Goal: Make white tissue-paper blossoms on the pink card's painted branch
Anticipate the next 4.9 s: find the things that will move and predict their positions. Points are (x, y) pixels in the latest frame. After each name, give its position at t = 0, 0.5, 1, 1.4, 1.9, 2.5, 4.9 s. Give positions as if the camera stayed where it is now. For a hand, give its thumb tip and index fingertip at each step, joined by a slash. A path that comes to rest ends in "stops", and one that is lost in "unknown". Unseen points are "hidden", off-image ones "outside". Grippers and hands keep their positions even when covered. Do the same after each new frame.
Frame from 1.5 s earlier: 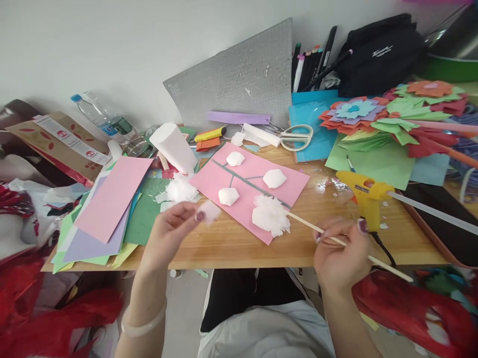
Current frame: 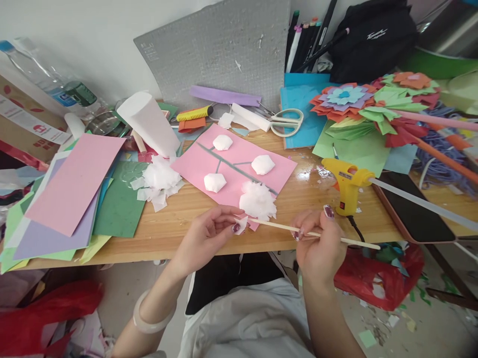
thin wooden stick: (311, 234) (312, 234) (335, 220) (328, 214) (345, 225) (340, 222) hidden
small white tissue square: (241, 225) (244, 224) (249, 209) (269, 195) hidden hidden hidden
left hand: (241, 225)/(244, 215) (246, 220)/(242, 207) (247, 210)/(241, 193) (259, 195)/(275, 171) (257, 188)/(276, 179) (269, 194)/(282, 186) (145, 204)/(131, 192)
right hand: (327, 208)/(306, 239) (325, 210)/(304, 239) (344, 197)/(310, 218) (334, 190)/(306, 211) (360, 202)/(325, 225) (355, 200)/(318, 223) unknown

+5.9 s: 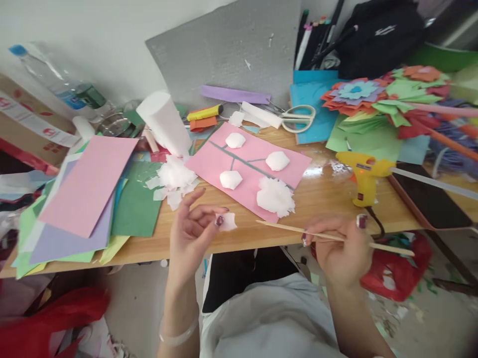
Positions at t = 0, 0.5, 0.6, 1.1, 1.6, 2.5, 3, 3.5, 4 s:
thin wooden stick: hidden (331, 227) (331, 225) (329, 219) (335, 223) (365, 212) (360, 206) (388, 217) (372, 211)
small white tissue square: (228, 221) (273, 227) (273, 227) (274, 224) (273, 226) (272, 207) (286, 190) hidden hidden
left hand: (217, 215)/(202, 191) (264, 224)/(256, 198) (265, 224)/(259, 199) (271, 222)/(265, 201) (273, 223)/(267, 198) (270, 206)/(258, 186) (279, 191)/(286, 155) (278, 185)/(299, 159) (283, 183)/(307, 166)

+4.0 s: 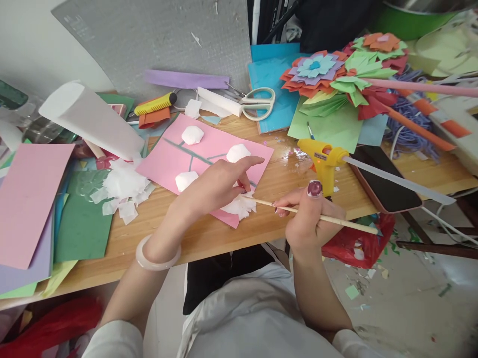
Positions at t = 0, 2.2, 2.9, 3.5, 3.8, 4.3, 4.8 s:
thin wooden stick: (314, 215) hidden (267, 222) (276, 221) (271, 222) (255, 240) (261, 241)
small white tissue square: hidden (143, 201) (165, 210) (149, 206) (141, 204) (190, 222) (196, 223)
left hand: (237, 185)/(261, 163) (129, 204)/(115, 186) (158, 214)/(160, 205) (142, 208)/(130, 198) (134, 205)/(117, 201) (186, 220)/(174, 202) (190, 225)/(181, 204)

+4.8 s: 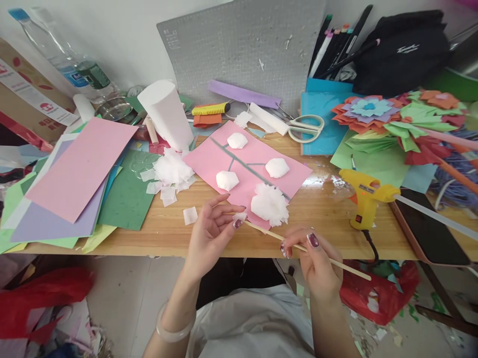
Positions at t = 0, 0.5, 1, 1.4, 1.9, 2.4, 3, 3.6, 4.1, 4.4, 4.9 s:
thin wooden stick: (308, 251) (314, 253) (324, 253) (335, 234) (335, 230) (360, 244) (349, 235) (331, 188) (379, 222) (367, 228) (337, 254)
small white tissue square: (240, 219) (244, 228) (248, 219) (257, 211) (280, 198) hidden hidden hidden hidden hidden hidden
small white tissue square: (190, 215) (190, 215) (190, 215) (190, 215) (190, 215) (190, 215) (190, 215) (190, 215) (190, 215) (190, 215) (214, 232)
left hand: (237, 218)/(228, 197) (241, 222)/(234, 199) (247, 221)/(238, 200) (252, 208)/(247, 186) (275, 198)/(276, 168) (274, 197)/(283, 165) (273, 195)/(283, 165) (241, 223)/(252, 205) (238, 224)/(249, 207) (183, 217)/(178, 208) (211, 228)/(201, 224)
right hand: (310, 238)/(287, 250) (320, 239)/(296, 255) (336, 241)/(306, 253) (338, 220)/(309, 226) (336, 217)/(309, 223) (361, 227)/(328, 234) (344, 215)/(312, 226) (316, 166)/(297, 198) (394, 193)/(327, 214) (384, 208)/(338, 222) (344, 235)/(316, 255)

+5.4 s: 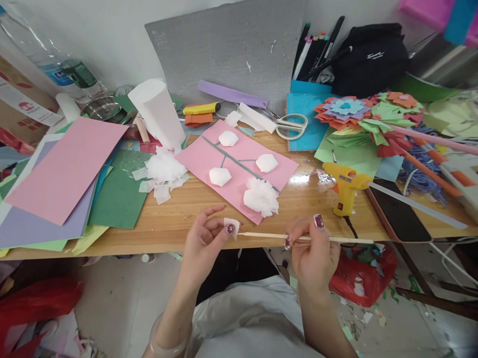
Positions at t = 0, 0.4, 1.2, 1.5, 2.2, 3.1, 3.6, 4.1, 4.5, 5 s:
thin wooden stick: (305, 237) (306, 235) (307, 232) (313, 233) (317, 230) (331, 214) (352, 232) (340, 228) (338, 229) (326, 208)
small white tissue square: (232, 228) (237, 230) (242, 232) (247, 233) (247, 224) hidden hidden hidden hidden hidden
left hand: (235, 225)/(223, 209) (240, 227)/(240, 225) (245, 229)/(246, 227) (251, 230)/(252, 236) (250, 223)/(250, 223) (265, 190)/(266, 197) (266, 188)/(264, 197) (268, 188)/(264, 199) (260, 191)/(264, 197) (223, 224)/(243, 209)
right hand: (315, 217)/(291, 245) (317, 216)/(292, 242) (320, 213)/(299, 239) (324, 213)/(302, 239) (331, 214)/(306, 236) (329, 200)/(305, 208) (352, 216)/(317, 226) (340, 213)/(310, 223) (330, 210)/(302, 218) (308, 187)/(290, 201)

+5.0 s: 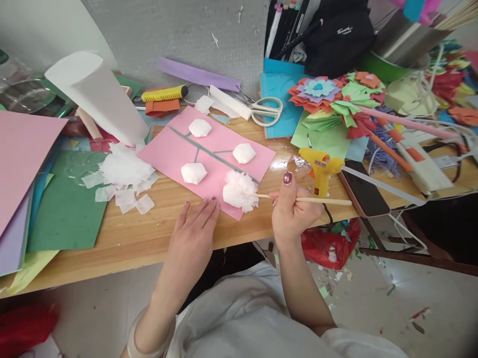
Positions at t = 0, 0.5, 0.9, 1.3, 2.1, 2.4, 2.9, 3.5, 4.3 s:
thin wooden stick: (303, 199) (325, 210) (321, 212) (314, 223) (274, 250) (274, 246) (280, 240) (315, 217) (331, 224)
small white tissue square: (145, 204) (145, 204) (145, 204) (141, 204) (200, 236) (206, 231) (209, 231) (219, 225) (244, 187)
left hand: (201, 227)/(222, 206) (204, 230)/(223, 214) (127, 213)/(127, 209) (142, 204)/(140, 208) (214, 230)/(205, 223) (210, 234)/(207, 225) (210, 232)/(203, 220) (215, 226)/(209, 213) (240, 190)/(241, 172)
right hand: (285, 179)/(268, 195) (340, 187)/(292, 204) (332, 194)/(297, 204) (321, 205)/(288, 215) (273, 234)/(249, 255) (268, 230)/(246, 247) (280, 225)/(258, 247) (310, 199)/(281, 210) (320, 202)/(288, 214)

